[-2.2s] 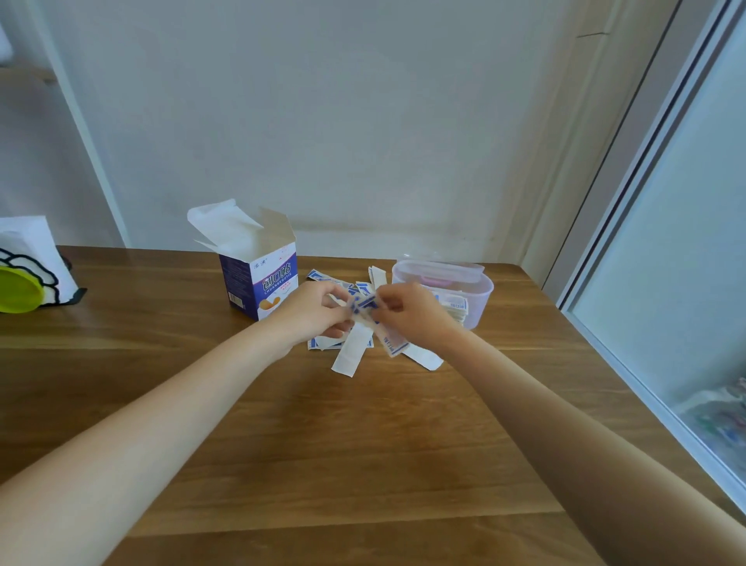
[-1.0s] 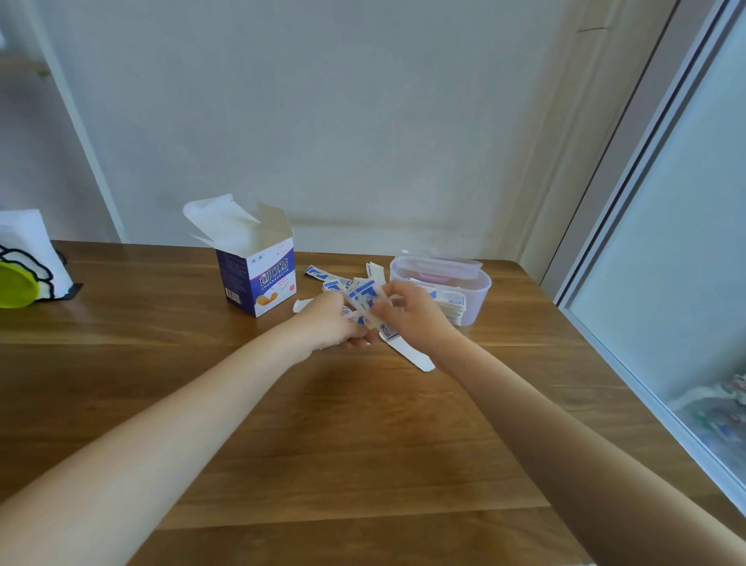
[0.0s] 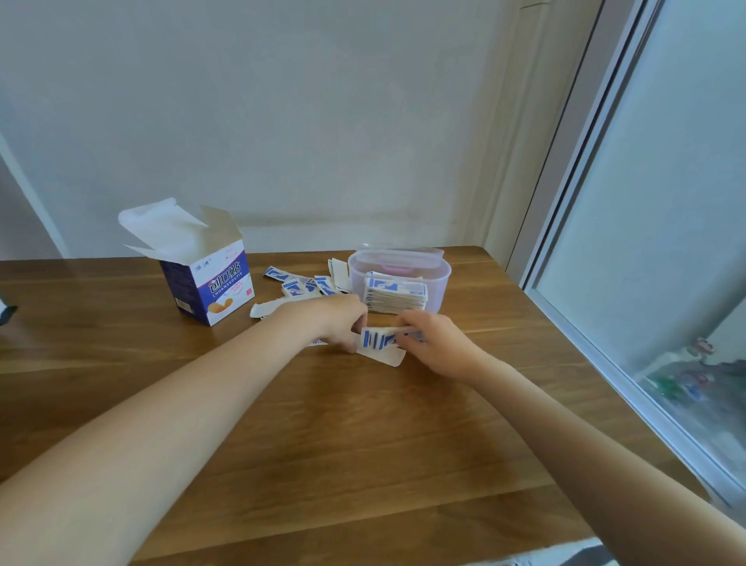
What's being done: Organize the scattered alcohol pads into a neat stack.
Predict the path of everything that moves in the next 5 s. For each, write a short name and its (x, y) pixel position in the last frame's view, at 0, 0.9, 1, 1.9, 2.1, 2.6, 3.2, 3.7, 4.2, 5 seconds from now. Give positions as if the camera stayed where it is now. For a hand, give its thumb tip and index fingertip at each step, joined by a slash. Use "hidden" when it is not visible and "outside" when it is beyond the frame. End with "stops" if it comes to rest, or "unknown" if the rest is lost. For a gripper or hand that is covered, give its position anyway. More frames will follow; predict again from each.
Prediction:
bunch of blue-and-white packets: (382, 343) (354, 304) (345, 294) (352, 335) (350, 332) (377, 250) (393, 270) (395, 280) stops
left hand: (358, 346)/(365, 330) (341, 302)/(335, 297) (352, 316)/(342, 305) (338, 333)/(337, 327) (323, 325)/(324, 314) (346, 244)/(334, 233) (372, 261)/(372, 263) (371, 256)/(370, 262) (341, 234)/(338, 246) (280, 320)/(287, 305)
right hand: (397, 334)/(394, 334) (353, 301)/(340, 301) (345, 291)/(337, 289) (376, 329)/(371, 325) (373, 327)/(366, 322) (407, 244)/(410, 235) (419, 267)/(424, 268) (408, 257)/(411, 278) (364, 239)/(367, 251) (324, 322)/(332, 335)

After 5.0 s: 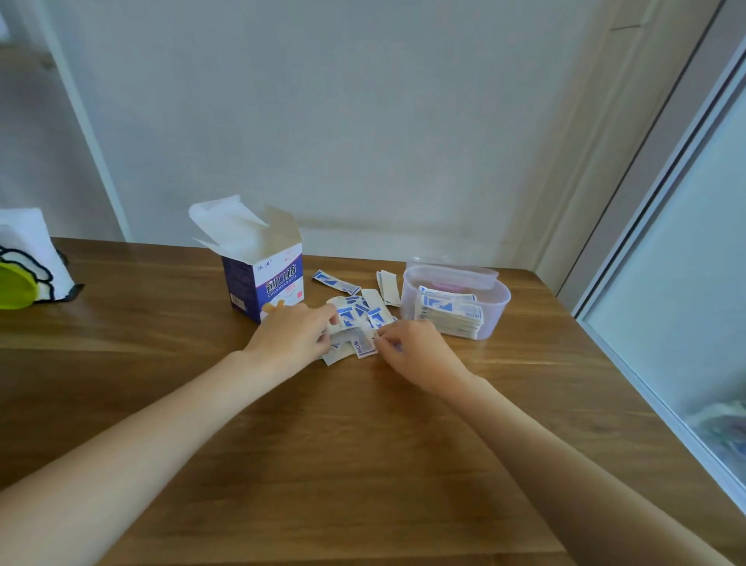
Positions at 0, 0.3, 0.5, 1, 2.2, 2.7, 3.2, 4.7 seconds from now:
bunch of blue-and-white packets: (350, 335) (340, 324) (339, 324) (352, 329) (379, 323) (385, 349) (372, 338) (392, 361)
left hand: (331, 329)/(338, 314) (325, 327)/(333, 312) (327, 329)/(333, 306) (345, 326)/(340, 312) (363, 322)/(368, 311) (359, 345)/(364, 319) (364, 324)/(369, 315) (382, 358)/(381, 350)
right hand: (376, 335)/(380, 349) (389, 340)/(387, 322) (397, 335)/(397, 318) (389, 299)/(373, 304) (381, 313)/(392, 326) (413, 350)/(405, 337) (382, 339)/(390, 341) (404, 358)/(397, 348)

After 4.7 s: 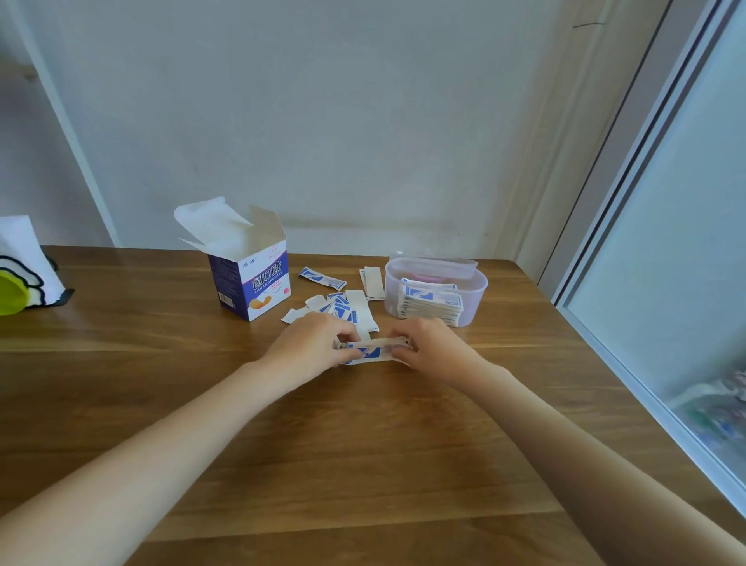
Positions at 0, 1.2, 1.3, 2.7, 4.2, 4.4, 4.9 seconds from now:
bunch of blue-and-white packets: (375, 349) (376, 348) (378, 347) (434, 278) hidden hidden hidden
bunch of blue-and-white packets: hidden hidden hidden hidden (377, 317) (380, 315) (400, 297)
left hand: (365, 346)/(365, 339) (358, 349)/(360, 340) (363, 353)/(362, 341) (417, 275)/(407, 270) (330, 332)/(325, 325) (314, 310)/(304, 311) (348, 300)/(348, 293)
right hand: (386, 345)/(380, 337) (395, 339)/(394, 341) (394, 338)/(395, 340) (468, 273)/(458, 271) (378, 306)/(380, 295) (384, 300)/(387, 288) (397, 276)/(398, 279)

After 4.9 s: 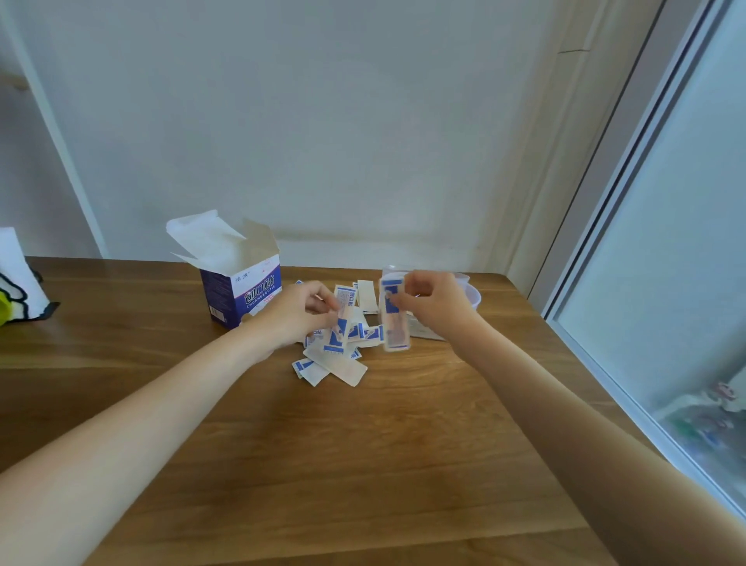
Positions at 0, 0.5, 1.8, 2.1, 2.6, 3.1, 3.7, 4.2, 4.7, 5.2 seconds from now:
bunch of blue-and-white packets: (394, 313) (382, 328) (381, 318) (379, 320) (356, 332) (388, 351) (406, 358) (401, 351) (431, 276) (429, 297)
left hand: (342, 316)/(341, 308) (354, 319)/(359, 304) (367, 310)/(370, 295) (354, 337)/(352, 332) (331, 333)/(329, 331) (376, 367)/(374, 348) (396, 360)/(396, 351) (376, 344)/(381, 330) (403, 263)/(402, 258) (400, 281)/(399, 283)
right hand: (391, 292)/(392, 295) (381, 311)/(377, 302) (377, 312)/(381, 296) (393, 315)/(386, 307) (381, 330)/(379, 325) (401, 350)/(396, 341) (419, 359)/(417, 347) (426, 346)/(416, 345) (455, 271)/(453, 266) (461, 297)/(461, 293)

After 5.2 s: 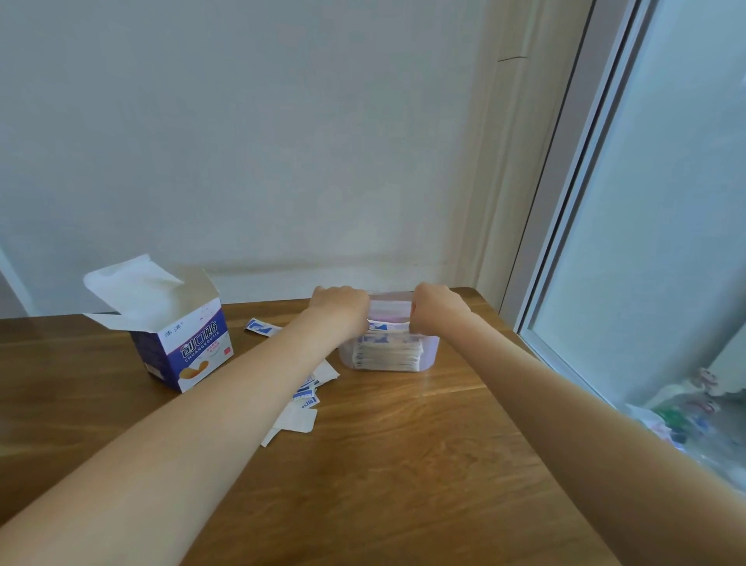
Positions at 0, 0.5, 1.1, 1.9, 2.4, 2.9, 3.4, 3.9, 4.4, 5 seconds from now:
bunch of blue-and-white packets: hidden hidden hidden (264, 410) (287, 360) (305, 357) (304, 355) (304, 343) (335, 385) (352, 406)
left hand: (357, 311)/(358, 313) (377, 309)/(384, 319) (377, 277)/(362, 280) (260, 415)/(270, 398) (279, 371)/(283, 351) (288, 382)/(290, 365) (284, 379)/(261, 339) (274, 375)/(273, 360) (316, 367)/(328, 371) (334, 404)/(342, 388)
right hand: (423, 322)/(422, 319) (415, 317)/(414, 321) (395, 283)/(405, 300) (272, 417)/(268, 405) (291, 360)/(291, 364) (326, 342)/(315, 352) (315, 361)/(315, 352) (329, 338)/(327, 334) (362, 370)/(341, 352) (371, 398)/(374, 392)

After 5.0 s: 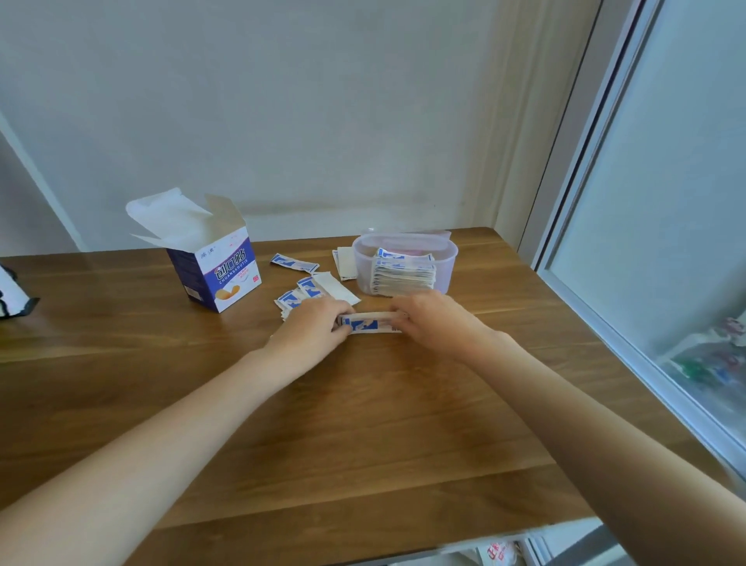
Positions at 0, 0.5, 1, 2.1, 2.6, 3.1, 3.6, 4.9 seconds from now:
bunch of blue-and-white packets: (369, 322) (409, 229) (399, 255) (402, 259) (402, 259) (402, 259) (402, 259) hidden
bunch of blue-and-white packets: hidden hidden hidden (296, 315) (309, 322) (307, 321) (326, 326) (351, 257)
left hand: (353, 321)/(360, 309) (373, 225)/(377, 217) (371, 235)/(374, 246) (311, 325)/(275, 327) (296, 341)/(290, 326) (294, 344)/(292, 321) (286, 336)/(288, 316) (324, 277)/(324, 267)
right hand: (386, 315)/(390, 313) (435, 228)/(440, 224) (431, 244)/(425, 246) (293, 302)/(313, 286) (322, 330)/(318, 316) (316, 317)/(315, 313) (350, 320)/(345, 300) (362, 266)/(361, 267)

